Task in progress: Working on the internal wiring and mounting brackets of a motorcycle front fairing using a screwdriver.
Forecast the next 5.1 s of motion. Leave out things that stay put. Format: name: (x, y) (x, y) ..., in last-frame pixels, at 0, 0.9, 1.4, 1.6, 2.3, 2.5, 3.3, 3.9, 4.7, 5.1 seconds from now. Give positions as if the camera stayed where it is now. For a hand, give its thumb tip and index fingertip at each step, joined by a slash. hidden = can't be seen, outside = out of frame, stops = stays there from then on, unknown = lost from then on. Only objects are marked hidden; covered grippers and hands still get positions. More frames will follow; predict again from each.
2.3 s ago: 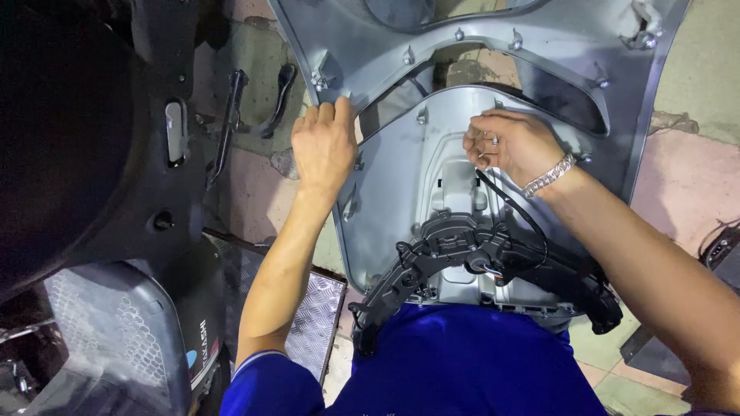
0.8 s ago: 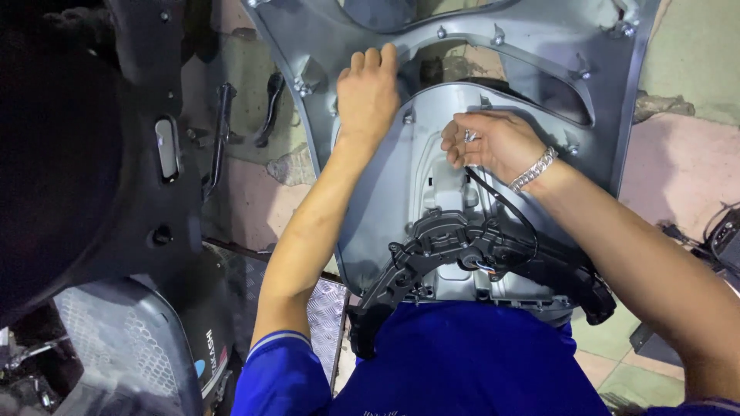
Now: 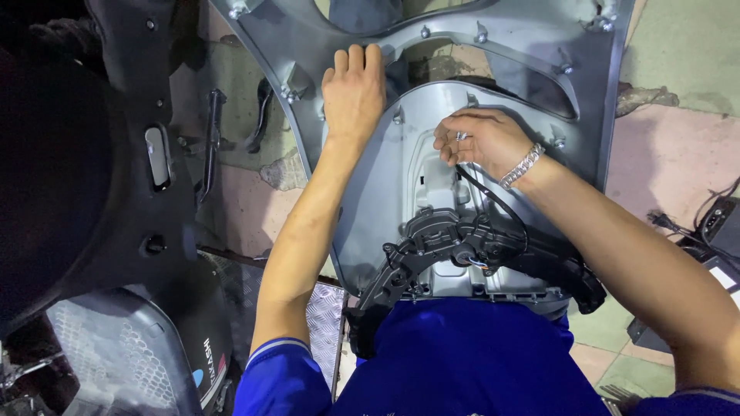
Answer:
bunch of small silver screws: (460, 136) (461, 137) (464, 136) (459, 136) (463, 138) (463, 139) (463, 140) (472, 122) (464, 143) (466, 140)
left hand: (364, 59)/(369, 69) (382, 53)/(369, 73) (383, 52)/(369, 73) (461, 128)/(435, 127) (428, 31)/(421, 43) (415, 38)/(417, 33) (444, 32)/(419, 46) (471, 82)/(451, 91) (514, 38)/(477, 43) (502, 33)/(476, 52)
right hand: (441, 123)/(438, 136) (442, 125)/(439, 136) (446, 120)/(441, 135) (463, 92)/(449, 122) (447, 120)/(442, 137) (447, 121)/(442, 138) (447, 123)/(443, 138) (484, 82)/(451, 104) (447, 123)/(443, 139) (451, 121)/(445, 136)

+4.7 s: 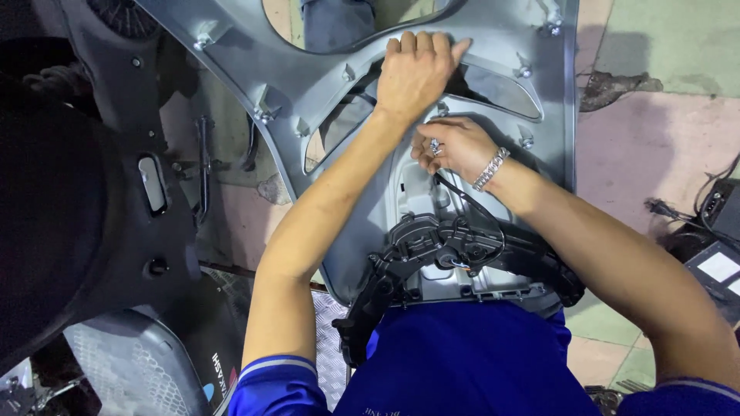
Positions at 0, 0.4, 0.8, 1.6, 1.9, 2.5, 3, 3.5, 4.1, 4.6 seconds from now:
bunch of small silver screws: (435, 147) (436, 144) (441, 134) (580, 180) stops
left hand: (469, 41)/(435, 50) (457, 38)/(436, 58) (454, 120)/(430, 107) (527, 150)/(529, 142) (531, 144)/(514, 148) (532, 141)/(531, 138) (534, 148)/(526, 151) (536, 82)/(517, 70) (540, 66)/(507, 78) (548, 73)/(513, 77)
right hand: (416, 128)/(414, 144) (420, 126)/(416, 141) (448, 82)/(420, 101) (606, 158)/(577, 165) (600, 156)/(579, 167) (598, 155)/(575, 165) (598, 156)/(576, 166) (595, 159)/(574, 172) stops

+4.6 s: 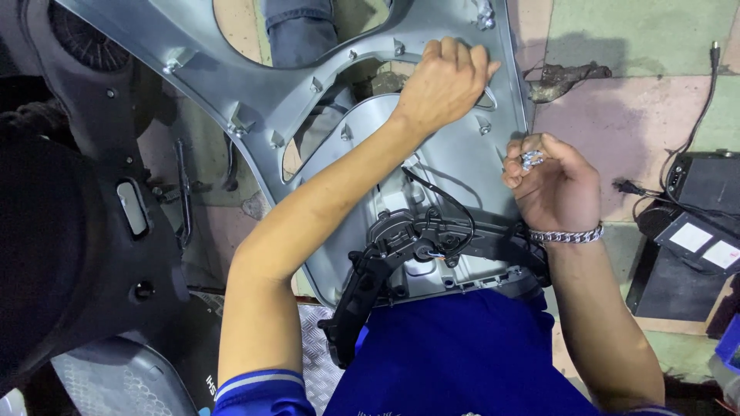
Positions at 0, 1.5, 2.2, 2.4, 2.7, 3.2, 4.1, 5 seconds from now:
black V-shaped light assembly with cable: (419, 238) (419, 238) (419, 238) (419, 238) (419, 238) (419, 238) (415, 239) (377, 99)
bunch of small silver screws: (532, 159) hidden (333, 88) (329, 76) (324, 60) hidden hidden (329, 56)
left hand: (497, 65)/(466, 72) (377, 129)/(400, 146) (325, 71)/(338, 64) (310, 56)/(324, 58) (302, 50)/(314, 51) (331, 96)/(331, 78) (380, 269)/(373, 235) (343, 168)/(328, 95)
right hand: (543, 140)/(529, 151) (342, 198)/(334, 178) (396, 200)/(392, 182) (405, 202)/(401, 185) (407, 201)/(402, 182) (459, 195)/(458, 172) (461, 216)/(467, 203) (389, 206)/(391, 147)

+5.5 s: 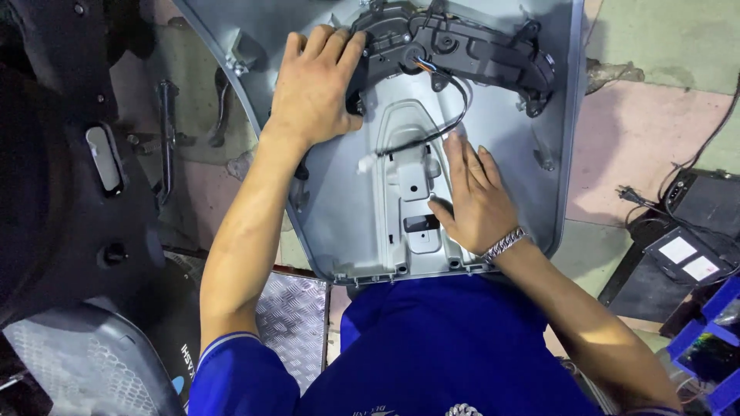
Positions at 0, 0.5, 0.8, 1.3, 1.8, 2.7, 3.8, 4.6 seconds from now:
black V-shaped light assembly with cable: (413, 44) (416, 37) (417, 35) (421, 39) (412, 37) (418, 87) stops
grey motorcycle front fairing: (407, 111) (408, 112) (408, 111) (409, 112) (406, 110) (405, 128) (429, 159) (421, 156)
blue-handled screwdriver: hidden hidden hidden hidden hidden (544, 135) (588, 124) (468, 142)
left hand: (356, 121)/(358, 34) (386, 103)/(363, 23) (373, 60)/(365, 29) (452, 79)/(453, 5) (451, 67)/(449, 7) (506, 208)/(525, 176) (554, 316)/(563, 311) (388, 52)/(386, 55)
right hand: (430, 204)/(454, 138) (432, 202)/(438, 153) (432, 203)/(437, 156) (434, 203)/(437, 158) (432, 201)/(437, 154) (535, 151)/(541, 134) (536, 121)/(588, 126) (451, 155)/(477, 139)

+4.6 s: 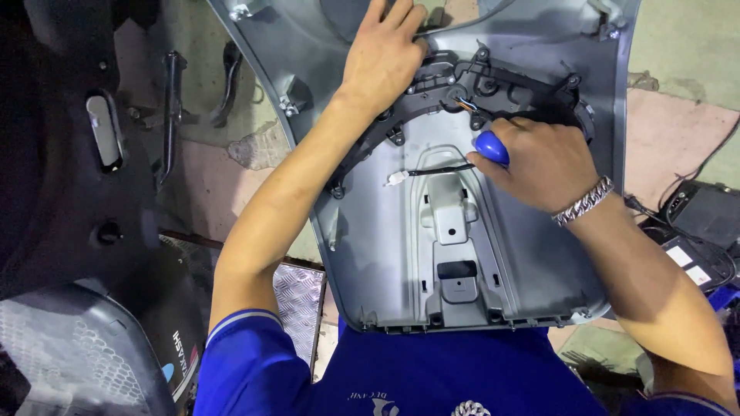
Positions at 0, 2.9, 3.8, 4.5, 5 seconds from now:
blue-handled screwdriver: (490, 146) hidden (632, 130) (556, 130) (505, 152)
single silver screw: hidden (391, 141) (477, 63) (483, 56) (451, 79)
left hand: (414, 46)/(412, 49) (385, 146)/(393, 135) (472, 58)/(486, 59) (464, 64)/(493, 49) (454, 111)/(458, 81)

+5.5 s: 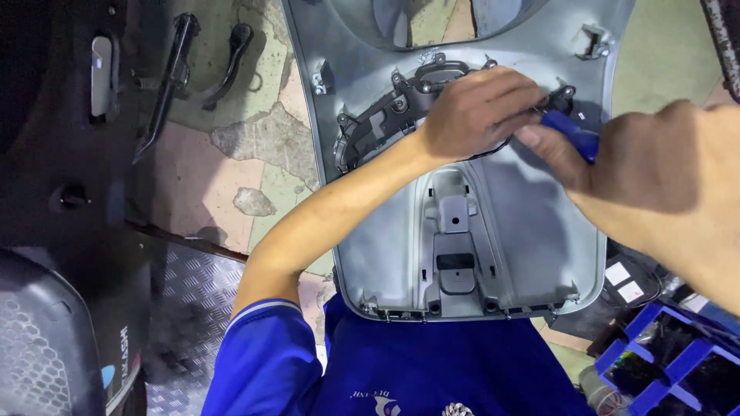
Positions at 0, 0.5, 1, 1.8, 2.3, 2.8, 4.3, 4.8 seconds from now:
blue-handled screwdriver: (553, 120) (539, 104) (549, 105) (549, 119) (553, 106) (566, 106) (577, 111) (612, 124)
left hand: (541, 114)/(542, 96) (533, 108)/(532, 92) (501, 103)/(516, 52) (479, 116)/(474, 90) (477, 116)/(473, 89) (476, 118)/(473, 87) (442, 69)/(439, 73) (415, 64)/(420, 74)
right hand: (524, 140)/(632, 190) (513, 144)/(610, 138) (536, 134)/(598, 121) (581, 146)/(560, 123) (568, 146)/(551, 112) (579, 127)/(587, 79) (575, 113)/(604, 125) (680, 134)/(687, 139)

